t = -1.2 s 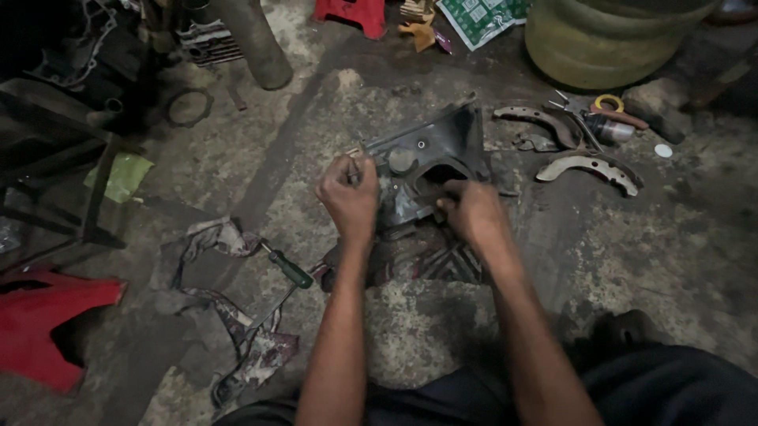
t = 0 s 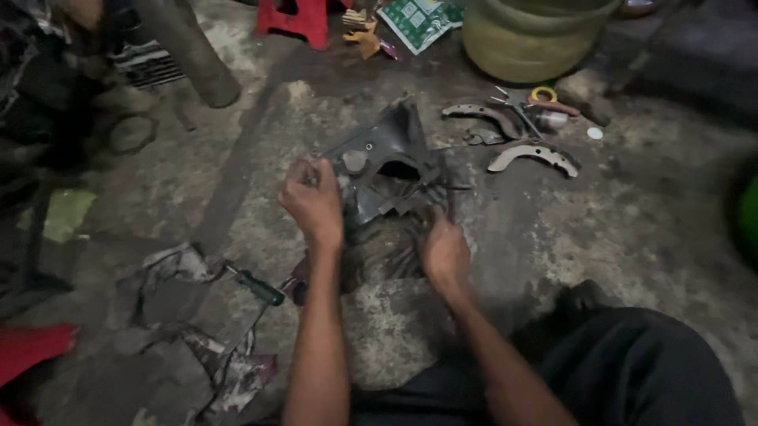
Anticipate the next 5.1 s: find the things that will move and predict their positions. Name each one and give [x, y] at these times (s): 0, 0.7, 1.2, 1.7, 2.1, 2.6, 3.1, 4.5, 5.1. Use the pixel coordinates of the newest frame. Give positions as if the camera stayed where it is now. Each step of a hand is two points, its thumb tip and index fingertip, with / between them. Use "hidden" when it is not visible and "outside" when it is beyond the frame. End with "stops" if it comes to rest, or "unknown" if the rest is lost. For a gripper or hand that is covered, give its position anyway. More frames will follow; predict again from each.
small dark rag: [436, 213] [440, 212] [428, 217] [429, 212] [459, 200] [459, 187] [465, 188] [439, 200] [428, 198]
right hand: [432, 227]/[433, 211] [440, 221]/[441, 214] [431, 224]/[434, 218] [426, 226]/[436, 227] [444, 205]/[455, 197] [450, 192]/[465, 188] [447, 181]/[454, 188] [427, 199]/[440, 186] [419, 201]/[430, 191]

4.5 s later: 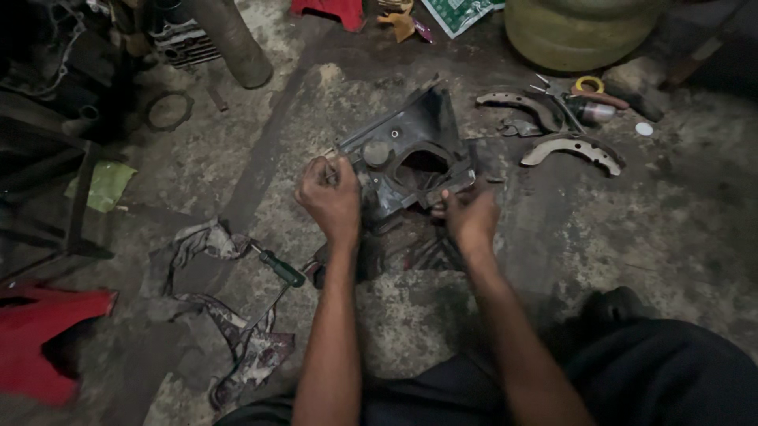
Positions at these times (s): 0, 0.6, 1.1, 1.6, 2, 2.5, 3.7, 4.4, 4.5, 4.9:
dark grey plastic housing with round opening: [400, 155] [399, 157] [398, 157] [397, 159] [399, 155] [397, 157] [431, 179] [411, 168] [408, 167] [405, 166]
small dark rag: [459, 193] [448, 190] [442, 188] [446, 188] [423, 178] [434, 181] [451, 182] [438, 176] [452, 171] [438, 173]
left hand: [340, 160]/[332, 174] [337, 159]/[332, 163] [337, 158]/[331, 164] [333, 161]/[328, 177] [340, 159]/[337, 167] [335, 159]/[331, 173] [383, 172]/[374, 171] [347, 164]/[344, 172] [344, 162]/[341, 168] [336, 164]/[337, 173]
right hand: [447, 192]/[462, 178] [439, 193]/[451, 183] [439, 191]/[451, 176] [437, 192]/[456, 176] [416, 185]/[423, 170] [423, 187]/[434, 173] [442, 173]/[455, 169] [431, 168]/[445, 161] [438, 160]/[454, 152] [425, 167]/[444, 150]

